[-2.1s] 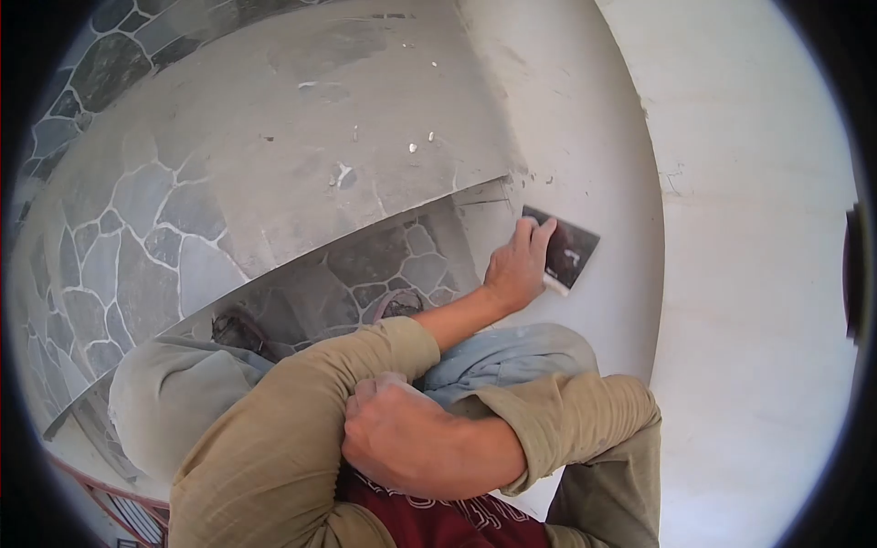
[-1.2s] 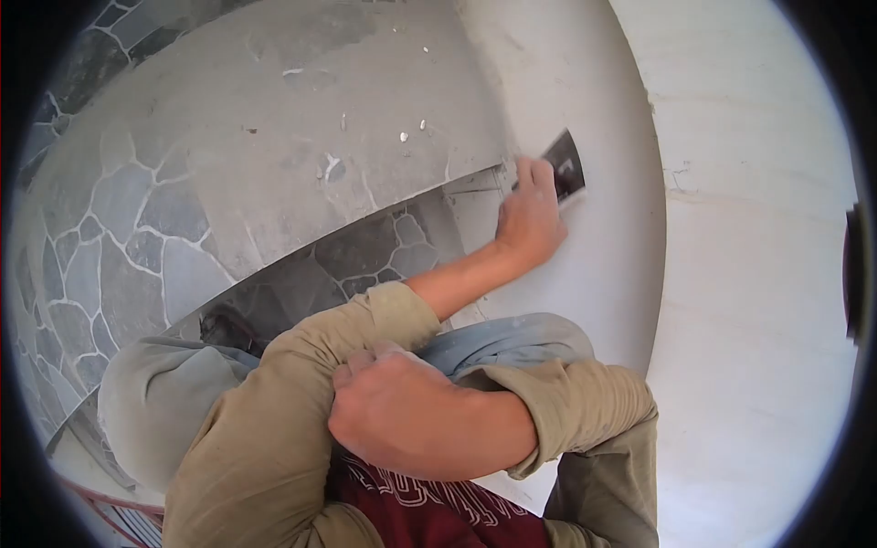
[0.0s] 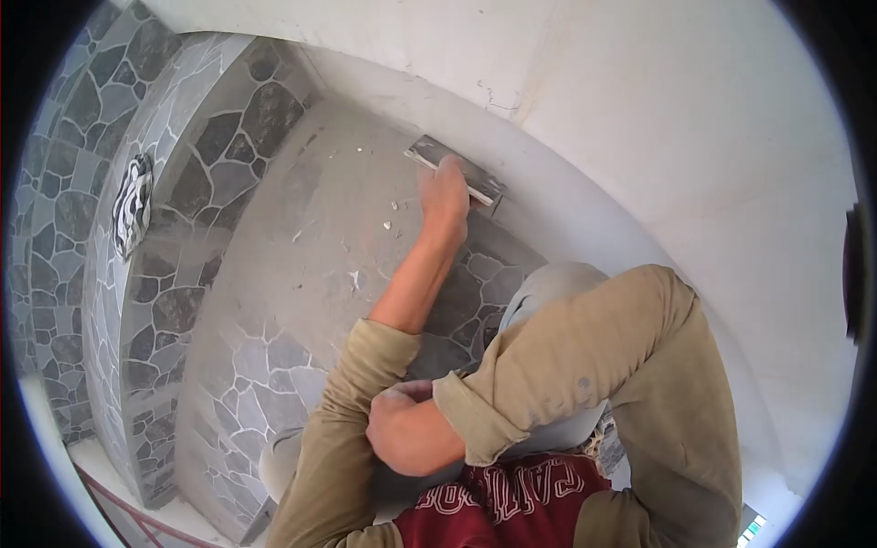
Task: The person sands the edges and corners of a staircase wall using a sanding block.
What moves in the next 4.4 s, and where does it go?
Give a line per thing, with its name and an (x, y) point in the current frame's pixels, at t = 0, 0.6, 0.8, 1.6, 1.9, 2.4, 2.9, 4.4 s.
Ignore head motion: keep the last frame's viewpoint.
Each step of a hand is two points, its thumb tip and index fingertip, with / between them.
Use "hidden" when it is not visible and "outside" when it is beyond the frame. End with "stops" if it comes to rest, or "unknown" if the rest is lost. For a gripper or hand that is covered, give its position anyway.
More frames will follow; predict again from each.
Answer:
dark rectangular sanding block: (455, 170) (467, 176) (448, 168) (481, 152) (478, 160) (458, 169) (437, 165) (436, 151)
left hand: (440, 153)/(447, 153) (452, 162)/(446, 153) (453, 164)/(447, 154) (461, 149)/(425, 140) (463, 145)/(444, 136) (447, 158)/(463, 173) (442, 160)/(448, 163) (411, 140)/(387, 131)
right hand: (450, 443)/(425, 432) (439, 446)/(419, 437) (460, 434)/(445, 429) (411, 441)/(409, 443) (443, 437)/(424, 435) (403, 442)/(405, 438) (419, 439)/(411, 437) (407, 436)/(404, 431)

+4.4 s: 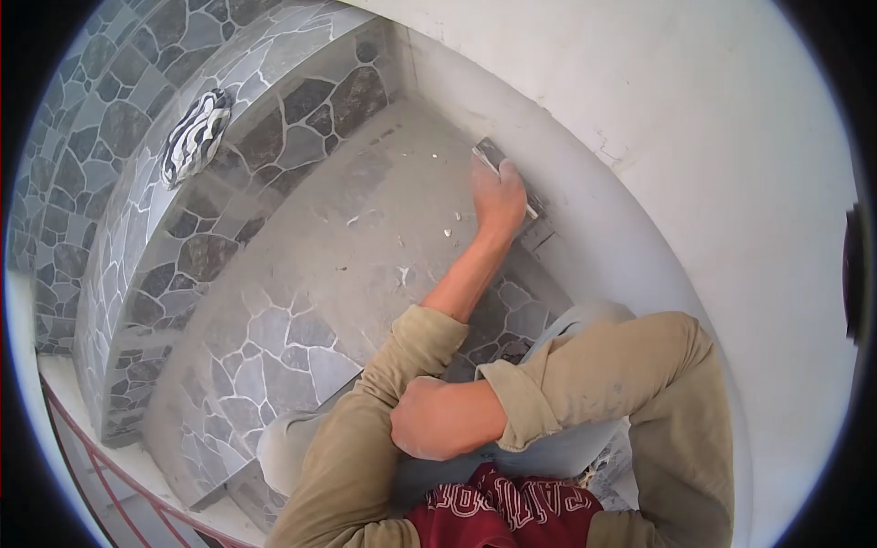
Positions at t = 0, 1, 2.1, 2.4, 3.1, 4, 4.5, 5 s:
dark rectangular sanding block: (508, 177) (494, 169) (445, 140) (446, 142) (481, 168) (465, 157) (463, 151) (478, 163)
left hand: (490, 161)/(467, 146) (482, 159)/(476, 161) (443, 123)/(446, 130) (442, 128)/(444, 132) (482, 159)/(481, 162) (460, 147)/(462, 155) (454, 137)/(456, 142) (465, 149)/(466, 151)
right hand: (429, 434)/(426, 429) (430, 425)/(429, 419) (440, 432)/(425, 430) (436, 432)/(424, 430) (448, 434)/(431, 427) (441, 439)/(429, 433) (436, 426)/(426, 421) (421, 420)/(419, 413)

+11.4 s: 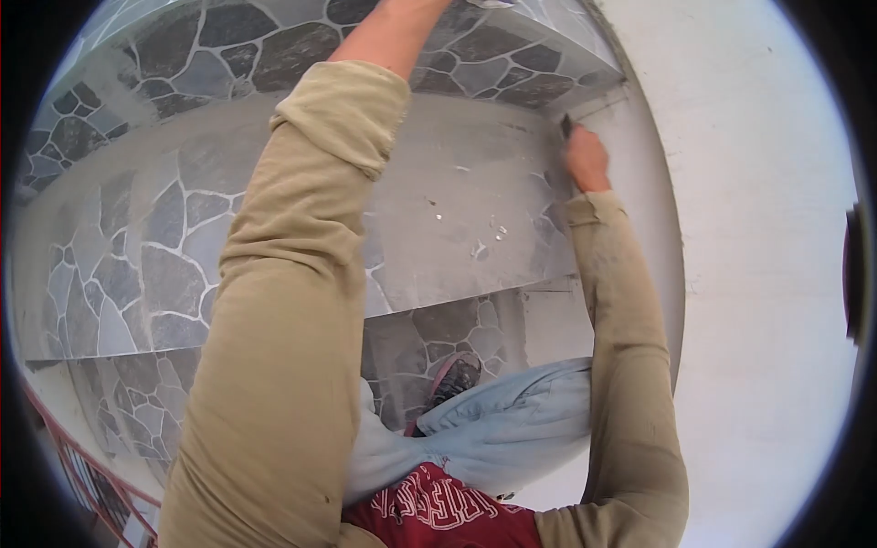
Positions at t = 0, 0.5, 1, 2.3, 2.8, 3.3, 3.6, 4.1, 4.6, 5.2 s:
dark rectangular sanding block: hidden hidden (545, 163) (528, 155) (538, 139) (546, 126) (551, 118) (561, 87) (514, 128) (503, 110)

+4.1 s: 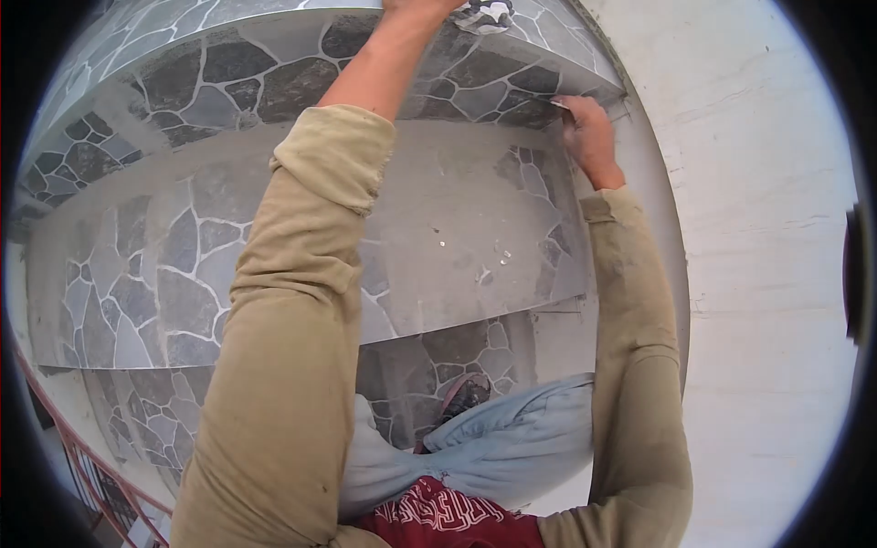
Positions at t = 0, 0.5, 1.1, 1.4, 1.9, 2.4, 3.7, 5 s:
dark rectangular sanding block: (560, 107) (516, 150) (505, 132) (535, 190) (544, 186) (554, 182) (373, 105) hidden
right hand: (558, 119)/(551, 105) (537, 151)/(525, 139) (525, 142)/(514, 129) (554, 187)/(533, 173) unknown

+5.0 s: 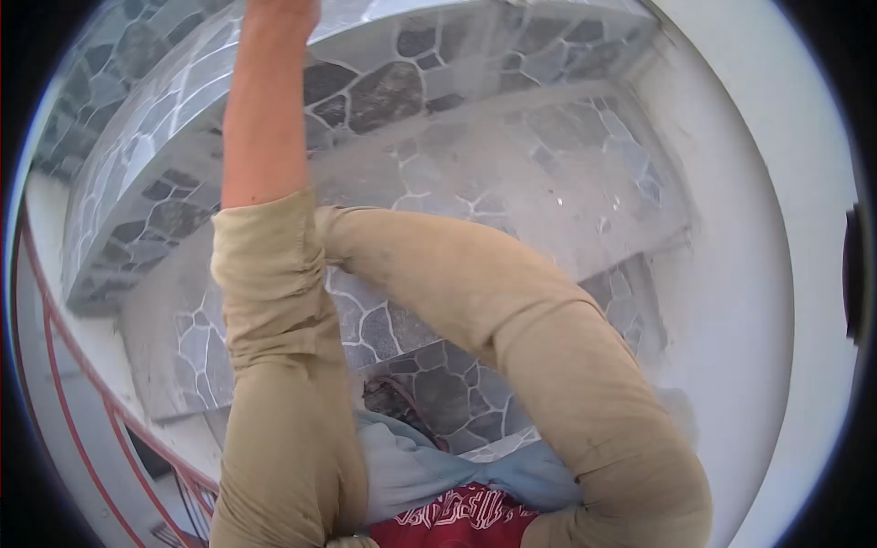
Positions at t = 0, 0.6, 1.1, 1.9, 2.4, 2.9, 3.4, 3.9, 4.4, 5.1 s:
dark rectangular sanding block: hidden hidden hidden (448, 193) (610, 264) (482, 114) (605, 255) (557, 130) (646, 197) (670, 280)

